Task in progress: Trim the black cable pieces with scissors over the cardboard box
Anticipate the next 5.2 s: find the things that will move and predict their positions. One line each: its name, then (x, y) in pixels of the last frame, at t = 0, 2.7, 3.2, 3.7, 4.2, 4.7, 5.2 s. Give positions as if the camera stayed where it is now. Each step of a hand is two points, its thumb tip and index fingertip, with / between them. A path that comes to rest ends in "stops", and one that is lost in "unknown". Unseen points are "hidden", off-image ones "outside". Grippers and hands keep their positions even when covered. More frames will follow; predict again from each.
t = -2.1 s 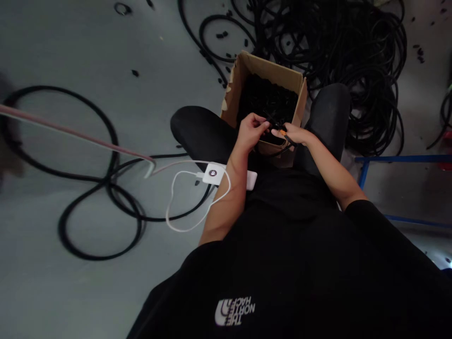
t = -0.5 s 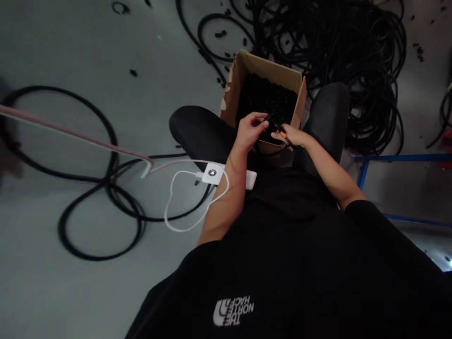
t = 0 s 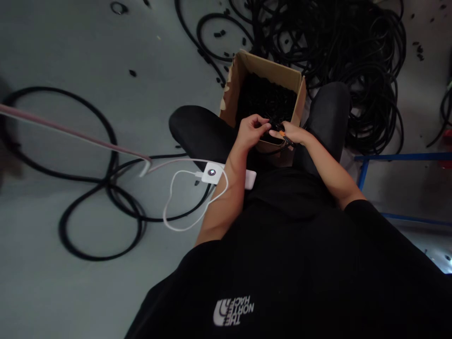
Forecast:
black and orange scissors: (281, 133) (277, 138) (268, 136) (265, 138) (270, 133) (272, 131) (279, 128)
long black corrugated cable: (270, 124) (266, 125) (254, 127) (248, 125) (251, 115) (252, 118) (255, 117)
left hand: (278, 123)/(263, 125) (274, 117)/(270, 125) (259, 113)/(252, 122) (244, 105)/(242, 112) (258, 106)/(253, 112) (255, 104)/(251, 111) (255, 106)/(249, 107)
right hand: (260, 135)/(278, 135) (273, 141)/(277, 131) (267, 141)/(268, 132) (256, 145)/(265, 133) (255, 137)/(270, 128) (257, 134)/(273, 127) (264, 132)/(279, 128)

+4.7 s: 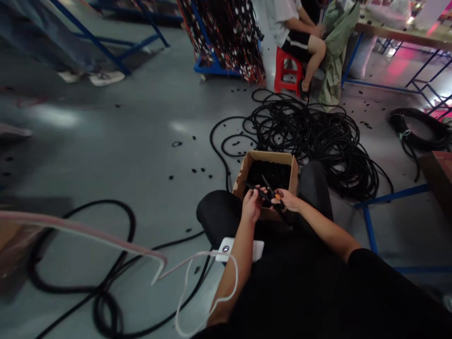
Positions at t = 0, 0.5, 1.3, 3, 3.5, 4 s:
black and orange scissors: (274, 198) (280, 194) (280, 196) stops
long black corrugated cable: (258, 191) (261, 190) (259, 190) (271, 199) (267, 201) (260, 196)
left hand: (260, 182)/(257, 186) (261, 183)/(256, 184) (256, 183)/(255, 186) (271, 196)/(265, 199) (269, 196)/(263, 202) (266, 186)/(261, 192)
right hand: (263, 202)/(275, 194) (268, 200)/(279, 194) (270, 205)/(280, 196) stops

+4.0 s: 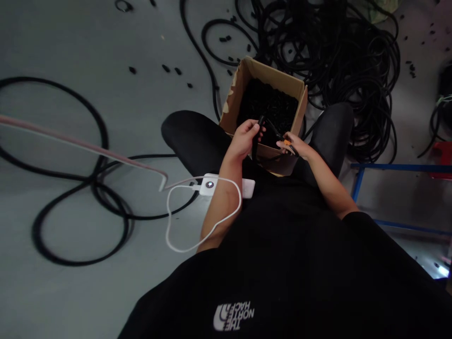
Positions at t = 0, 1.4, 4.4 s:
long black corrugated cable: (258, 132) (269, 133) (266, 122)
left hand: (267, 121)/(260, 127) (277, 125)/(265, 132) (274, 119)/(261, 124)

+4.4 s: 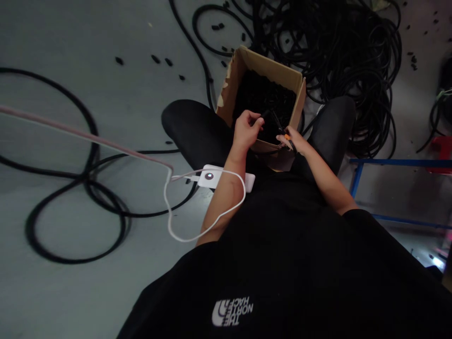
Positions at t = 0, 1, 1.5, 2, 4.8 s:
black and orange scissors: (285, 135) (280, 135) (285, 133) (290, 131) (229, 123)
long black corrugated cable: (263, 116) (268, 126) (253, 113) (232, 113) (222, 122)
open cardboard box: (263, 101) (263, 101) (263, 101) (267, 102) (267, 115)
left hand: (271, 113)/(257, 118) (272, 124)/(264, 125) (264, 107)/(255, 116) (243, 100)/(236, 116) (229, 108)/(239, 129)

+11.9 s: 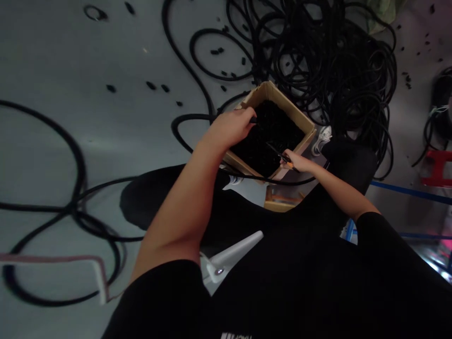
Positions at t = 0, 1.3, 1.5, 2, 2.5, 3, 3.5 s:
black and orange scissors: (283, 157) (279, 144) (278, 140) (277, 141) (275, 146) stops
long black corrugated cable: (253, 121) (262, 130) (264, 133) (262, 135) stops
left hand: (252, 126)/(257, 120) (264, 132)/(261, 129) (264, 137)/(264, 133) (257, 137)/(260, 136) (259, 138)/(257, 133) (262, 138)/(259, 136) (262, 139)/(261, 137)
right hand: (278, 166)/(284, 157) (263, 152)/(275, 149) (259, 143)/(273, 147) (259, 141)/(272, 142) (258, 151)/(271, 148) (257, 145)/(272, 148) (257, 143)/(273, 147)

